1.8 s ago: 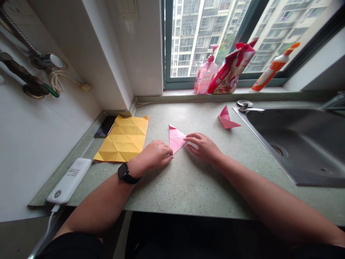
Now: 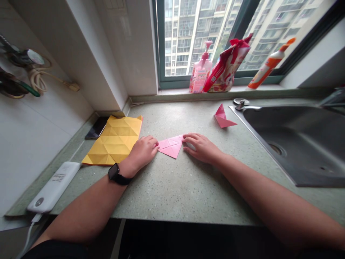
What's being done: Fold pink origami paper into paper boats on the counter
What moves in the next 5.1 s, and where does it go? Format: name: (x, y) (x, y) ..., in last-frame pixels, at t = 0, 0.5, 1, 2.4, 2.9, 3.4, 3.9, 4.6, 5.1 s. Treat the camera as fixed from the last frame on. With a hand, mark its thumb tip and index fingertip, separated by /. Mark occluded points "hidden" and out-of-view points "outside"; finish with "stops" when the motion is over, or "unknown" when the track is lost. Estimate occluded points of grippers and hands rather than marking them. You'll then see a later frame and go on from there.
pink origami paper: (171, 146) (170, 147) (172, 141) (176, 151) (175, 147) (170, 144) (177, 143) (176, 144) (173, 147)
left hand: (158, 147)/(157, 148) (158, 150)/(160, 143) (163, 140)/(163, 137) (175, 156)/(172, 155) (171, 148)/(169, 150) (166, 146)/(164, 149) (168, 148)/(167, 151) (172, 148)/(168, 146) (168, 140)/(166, 134)
right hand: (184, 148)/(180, 144) (184, 148)/(179, 141) (184, 140)/(187, 127) (189, 144)/(183, 135) (187, 144)/(184, 133) (178, 152)/(187, 124) (178, 148)/(182, 125) (176, 153)/(176, 130) (183, 143)/(178, 136)

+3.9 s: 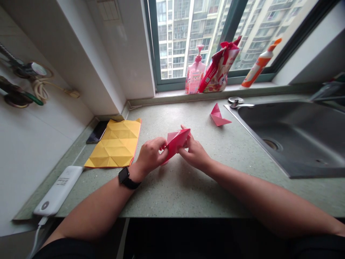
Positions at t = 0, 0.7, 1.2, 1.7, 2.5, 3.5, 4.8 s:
pink origami paper: (175, 142) (174, 144) (172, 147) (173, 143) (175, 148) (176, 151) (177, 150)
left hand: (167, 148)/(165, 151) (170, 148)/(166, 146) (165, 141)/(164, 134) (163, 145)/(166, 139) (173, 156)/(178, 156) (179, 160)/(179, 147) (180, 162)/(176, 140)
right hand: (176, 148)/(179, 125) (174, 152)/(173, 130) (180, 143)/(176, 136) (188, 137)/(180, 136) (181, 145)/(177, 144) (178, 149)/(173, 145) (184, 148)/(177, 141)

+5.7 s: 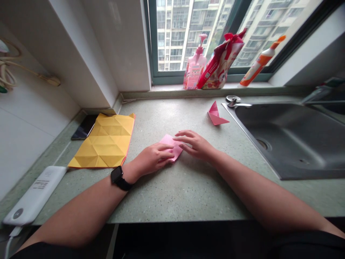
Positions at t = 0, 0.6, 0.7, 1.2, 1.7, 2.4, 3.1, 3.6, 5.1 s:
left hand: (172, 160)/(176, 159) (164, 154)/(168, 154) (163, 153)/(167, 153) (163, 152)/(163, 154) (161, 147)/(162, 148) (166, 153)/(171, 151) (164, 157)/(172, 152) (164, 156)/(173, 153) (156, 164)/(155, 165)
right hand: (178, 146)/(171, 143) (176, 151)/(170, 152) (176, 151)/(170, 152) (178, 152)/(173, 153) (179, 146)/(174, 144) (175, 144)/(171, 143) (176, 153)/(171, 154) (184, 140)/(182, 144) (177, 151)/(172, 153)

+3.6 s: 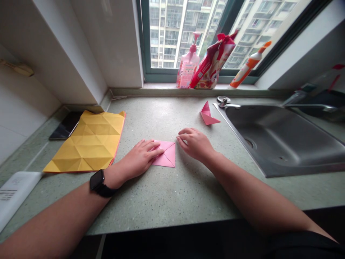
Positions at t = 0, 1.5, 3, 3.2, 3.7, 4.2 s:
left hand: (155, 157)/(165, 153) (148, 166)/(146, 167) (154, 162)/(160, 147) (153, 164)/(159, 147) (154, 152)/(156, 138) (157, 151)/(152, 128)
right hand: (177, 140)/(175, 144) (169, 151)/(165, 153) (175, 145)/(177, 149) (175, 143)/(176, 147) (172, 146)/(171, 147) (172, 145)/(171, 147)

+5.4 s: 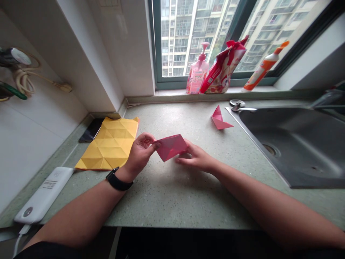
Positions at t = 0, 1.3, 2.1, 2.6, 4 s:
left hand: (163, 143)/(154, 144) (161, 150)/(165, 151) (168, 157)/(169, 162) (167, 153)/(164, 156) (168, 154)/(172, 155)
right hand: (175, 160)/(172, 146) (182, 147)/(176, 142) (178, 156)/(178, 160) (178, 152)/(179, 154) (177, 157)/(173, 159)

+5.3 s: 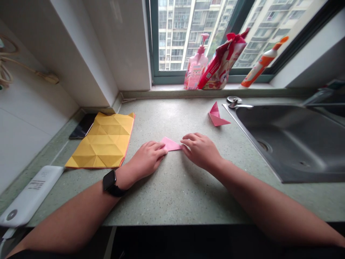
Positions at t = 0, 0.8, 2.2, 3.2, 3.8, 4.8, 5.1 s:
left hand: (163, 157)/(168, 156) (156, 157)/(152, 159) (158, 157)/(158, 158) (161, 153)/(162, 150) (160, 153)/(165, 140) (162, 147)/(166, 138) (162, 147)/(166, 140)
right hand: (182, 147)/(180, 149) (172, 160)/(166, 154) (175, 156)/(175, 156) (177, 150)/(172, 147) (175, 149)/(171, 146) (178, 148)/(173, 140) (179, 143)/(175, 140)

